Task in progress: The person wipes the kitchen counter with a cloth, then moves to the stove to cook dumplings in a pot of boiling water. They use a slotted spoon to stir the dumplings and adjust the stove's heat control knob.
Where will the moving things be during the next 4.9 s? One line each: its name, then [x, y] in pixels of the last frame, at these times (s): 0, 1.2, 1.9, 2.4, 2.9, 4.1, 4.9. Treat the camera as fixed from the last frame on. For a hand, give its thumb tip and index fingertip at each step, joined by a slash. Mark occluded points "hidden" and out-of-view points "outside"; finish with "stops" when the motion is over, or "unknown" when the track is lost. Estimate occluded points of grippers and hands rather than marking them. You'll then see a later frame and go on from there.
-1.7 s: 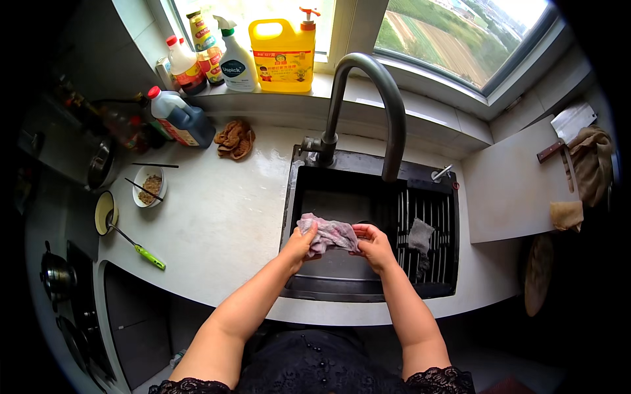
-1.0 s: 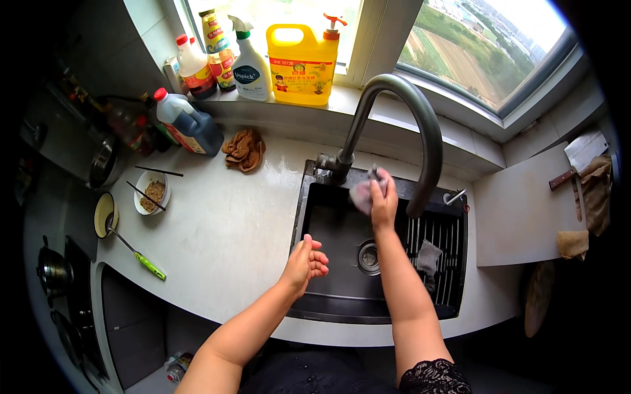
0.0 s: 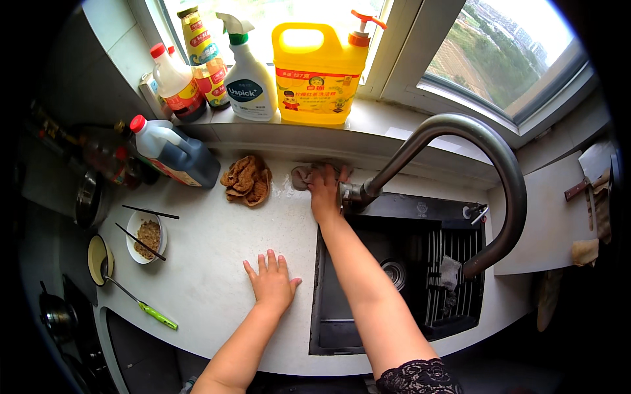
pink and grey cloth: [315, 177] [273, 331] [294, 343] [156, 323] [145, 310] [97, 286] [98, 285]
left hand: [298, 280]/[279, 257] [246, 324]/[248, 314] [237, 375]/[233, 367] [168, 372]/[161, 365] [144, 365]/[137, 359] [85, 337]/[78, 330] unknown
right hand: [314, 186]/[318, 172] [263, 349]/[253, 334] [282, 355]/[278, 345] [153, 338]/[144, 330] [145, 327]/[134, 320] [100, 312]/[101, 308] [104, 318]/[95, 307]

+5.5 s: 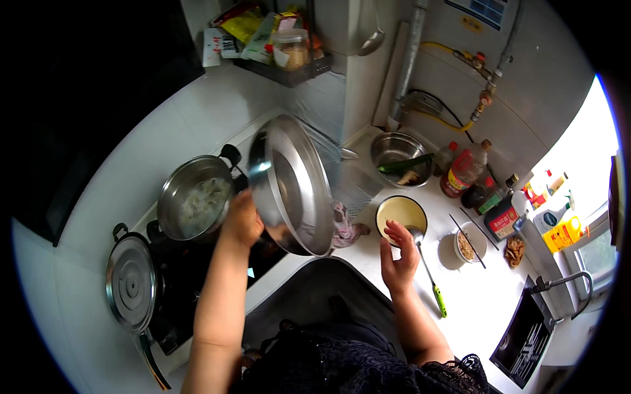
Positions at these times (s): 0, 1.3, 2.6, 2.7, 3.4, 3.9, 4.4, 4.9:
domed steel pot lid with black knob: [289, 185] [351, 243] [311, 205] [292, 205] [101, 277] [124, 287] stops
steel ladle with green handle: [429, 272] [438, 251] [371, 193] [351, 186] [115, 269] [133, 253] [133, 262] [154, 206]
left hand: [265, 191]/[270, 181] [335, 251]/[342, 247] [304, 225]/[304, 217] [284, 227]/[288, 219] [99, 293]/[99, 289] [115, 281]/[107, 275] [125, 277]/[117, 271] [158, 258]/[148, 251]
right hand: [384, 240]/[392, 224] [433, 288]/[439, 280] [378, 237]/[375, 231] [368, 235]/[363, 229] [142, 288]/[138, 275] [143, 275]/[146, 261] [141, 281]/[145, 265] [187, 235]/[182, 209]

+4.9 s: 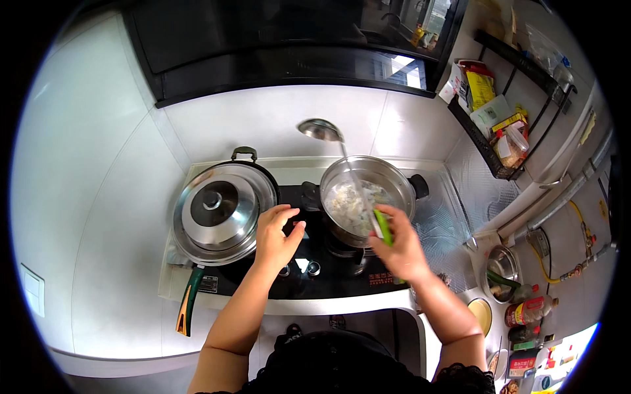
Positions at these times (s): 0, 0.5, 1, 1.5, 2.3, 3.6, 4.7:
steel ladle with green handle: [358, 185] [402, 237] [414, 226] [401, 227] [399, 198] [404, 222] [414, 221]
left hand: [301, 224]/[296, 211] [319, 215]/[319, 205] [311, 213]/[313, 204] stops
right hand: [372, 237]/[379, 209] [421, 259]/[413, 244] [446, 236]/[427, 222] [434, 241]/[424, 227] [424, 227]/[425, 214] [433, 238]/[430, 229] [450, 230]/[446, 220]

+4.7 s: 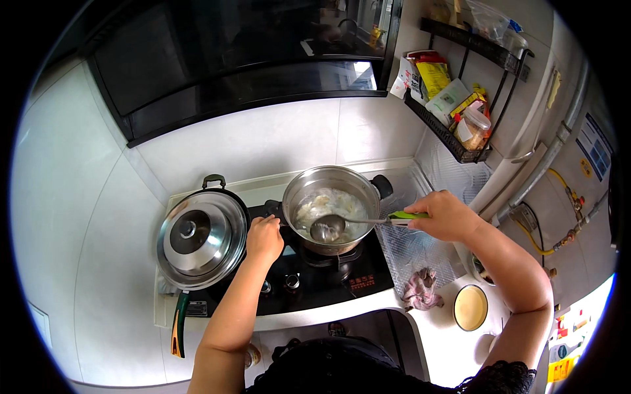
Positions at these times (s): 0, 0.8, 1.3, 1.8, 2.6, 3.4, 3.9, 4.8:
steel ladle with green handle: [373, 222] [375, 222] [361, 217] [378, 232] [385, 239] [360, 238] [345, 228] [345, 214]
right hand: [411, 224]/[406, 214] [411, 230]/[401, 224] [389, 237]/[384, 223] [406, 269]/[409, 254] [421, 273]/[425, 258] [389, 249]/[386, 237] [372, 247]/[369, 233] [388, 234]/[373, 222]

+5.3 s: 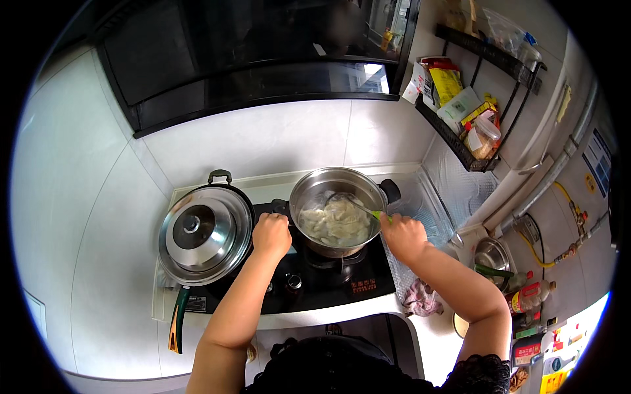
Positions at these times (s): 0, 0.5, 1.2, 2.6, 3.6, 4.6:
steel ladle with green handle: [366, 210] [377, 230] [385, 224] [345, 227] [370, 232] [378, 235]
left hand: [283, 224]/[283, 225] [286, 222]/[284, 221] [255, 199]/[256, 216] [276, 220]/[276, 213] stops
right hand: [390, 230]/[388, 219] [404, 238]/[406, 234] [418, 248]/[419, 231] [380, 244]/[368, 229] [406, 245]/[395, 234] [420, 243]/[408, 235]

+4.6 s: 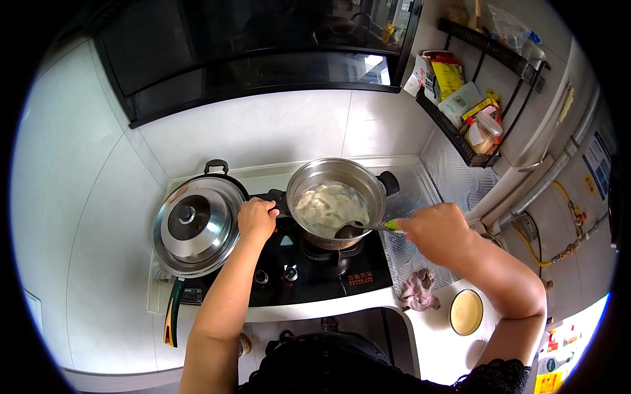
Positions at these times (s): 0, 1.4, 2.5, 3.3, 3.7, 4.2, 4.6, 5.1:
steel ladle with green handle: [377, 228] [388, 212] [372, 223] [378, 225] [376, 235] [387, 247] [389, 252] [386, 252]
right hand: [420, 237]/[407, 229] [428, 230]/[425, 215] [396, 241]/[387, 227] [405, 264]/[411, 250] [404, 275]/[411, 263] [422, 283]/[428, 269] stops

